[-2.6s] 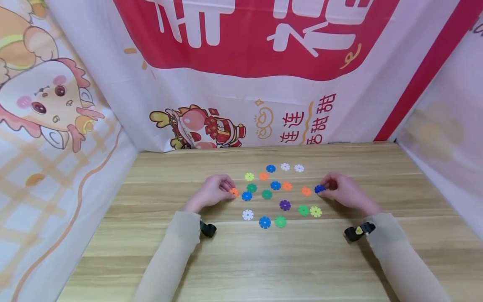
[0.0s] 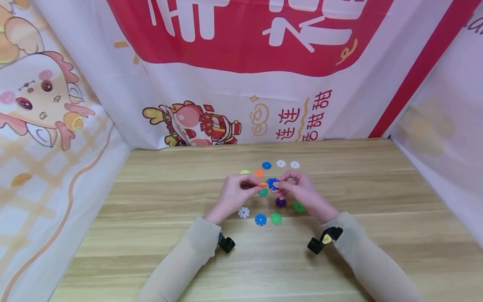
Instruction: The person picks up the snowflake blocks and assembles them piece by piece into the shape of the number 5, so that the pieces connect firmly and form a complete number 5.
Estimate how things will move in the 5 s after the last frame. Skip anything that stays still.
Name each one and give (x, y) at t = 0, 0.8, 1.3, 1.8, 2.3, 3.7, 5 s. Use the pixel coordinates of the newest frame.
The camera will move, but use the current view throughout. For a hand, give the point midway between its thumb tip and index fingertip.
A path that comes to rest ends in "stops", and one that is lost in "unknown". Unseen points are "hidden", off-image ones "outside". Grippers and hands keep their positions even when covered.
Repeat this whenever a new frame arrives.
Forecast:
orange snowflake block: (263, 185) (263, 186) (263, 187) (263, 191) (271, 185) (275, 183) (270, 187)
dark blue snowflake block: (273, 185) (272, 185) (271, 187) (272, 191) (280, 185) (284, 183) (280, 186)
light blue snowflake block: (243, 193) (243, 193) (243, 193) (243, 193) (243, 193) (243, 192) (257, 188)
left hand: (259, 187) (261, 188) (260, 190) (260, 193) (245, 188) (240, 191) (253, 185)
right hand: (273, 183) (271, 184) (269, 184) (266, 191) (274, 186) (277, 184) (274, 186)

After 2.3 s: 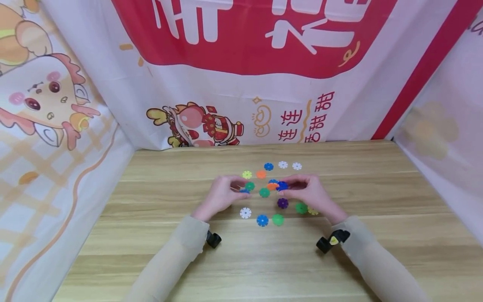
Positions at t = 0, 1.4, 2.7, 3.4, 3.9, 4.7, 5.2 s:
light blue snowflake block: (244, 191) (245, 193) (259, 189) (263, 191) stops
left hand: (247, 189) (242, 192) (255, 185) (258, 187) stops

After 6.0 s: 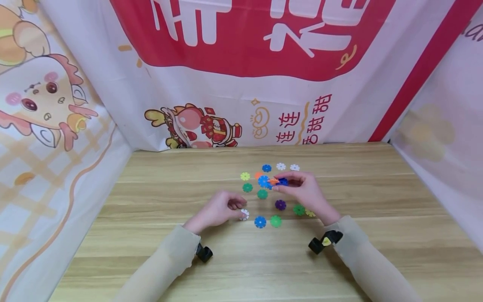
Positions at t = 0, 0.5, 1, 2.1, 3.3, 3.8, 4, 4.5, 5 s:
orange snowflake block: (273, 181) (274, 183) (275, 186) (274, 189) (271, 193) (273, 193) (272, 192) (273, 194) (273, 196)
dark blue snowflake block: (283, 182) (283, 184) (284, 186) (283, 190) (281, 193) stops
light blue snowflake block: (264, 181) (264, 183) (265, 186) (264, 189) (262, 194) (264, 194) (263, 193) (264, 196) (264, 198)
white snowflake block: (244, 215) (243, 213) (241, 208) (249, 190) (252, 194) (254, 193) (253, 192) (255, 196) (256, 198)
left hand: (244, 209) (241, 213) (241, 207) (247, 190) (251, 195) (251, 194) (250, 193) (252, 197) (251, 199)
right hand: (270, 182) (271, 184) (272, 186) (271, 189) (266, 192) (264, 194) (263, 193) (263, 196) (262, 199)

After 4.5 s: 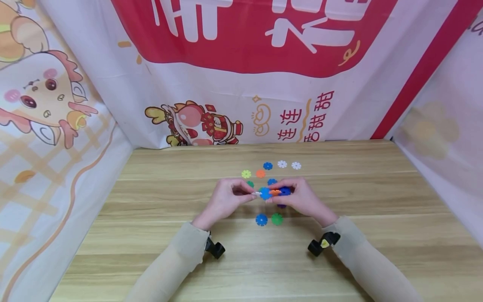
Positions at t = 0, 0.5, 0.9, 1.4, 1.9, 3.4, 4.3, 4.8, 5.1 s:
orange snowflake block: (275, 192) (274, 194) (275, 195) (275, 196) (276, 194) (280, 191) (283, 191) stops
light blue snowflake block: (265, 194) (265, 196) (265, 197) (265, 198) (267, 194) (270, 192) (273, 192) stops
white snowflake block: (257, 194) (257, 196) (257, 197) (257, 198) (257, 195) (261, 191) (264, 191) stops
left hand: (253, 195) (252, 197) (253, 198) (253, 198) (251, 191) (247, 187) stops
right hand: (264, 194) (263, 197) (263, 198) (263, 199) (265, 195) (269, 192) (271, 192) stops

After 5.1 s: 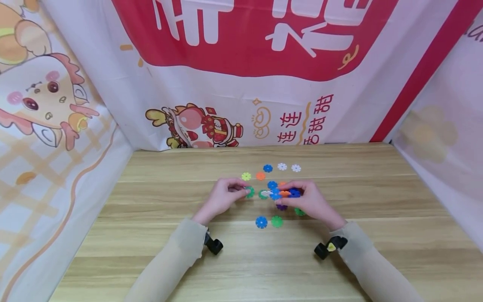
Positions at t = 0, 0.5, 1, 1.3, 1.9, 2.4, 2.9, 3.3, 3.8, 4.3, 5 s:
green snowflake block: (249, 192) (251, 194) (254, 195) (255, 196) (256, 197) (255, 196) (255, 196) (256, 197) (255, 195) (259, 188) (259, 187)
left hand: (246, 189) (246, 191) (248, 191) (250, 192) (251, 192) (250, 191) (251, 190) (251, 190) (252, 188) (244, 176) (242, 172)

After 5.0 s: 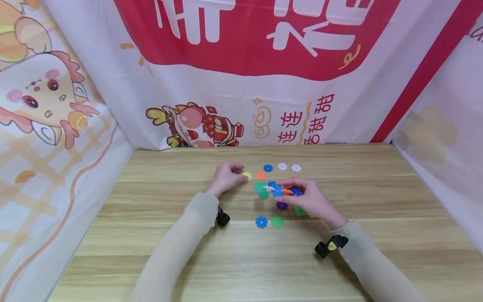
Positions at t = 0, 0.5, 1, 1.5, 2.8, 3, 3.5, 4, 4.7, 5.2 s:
orange snowflake block: (287, 192) (287, 192) (287, 192) (287, 193) (291, 191) (292, 190) (289, 194) (288, 196) (287, 200) (286, 204)
dark blue snowflake block: (297, 192) (297, 192) (297, 192) (297, 193) (301, 191) (301, 191) (298, 196) (296, 201) (293, 208) (291, 213)
green snowflake block: (260, 186) (260, 186) (260, 187) (261, 187) (266, 183) (267, 182) (267, 183) (268, 181) stops
yellow snowflake block: (247, 175) (246, 175) (246, 175) (246, 177) (255, 187) (257, 188) (258, 186) (260, 184) (262, 184) (264, 184)
left hand: (242, 172) (244, 174) (244, 175) (243, 177) (250, 187) (252, 189) (254, 188) (255, 186) stops
right hand: (273, 190) (273, 191) (273, 190) (274, 191) (278, 188) (279, 188) (274, 189) (272, 190) (274, 180) (273, 182)

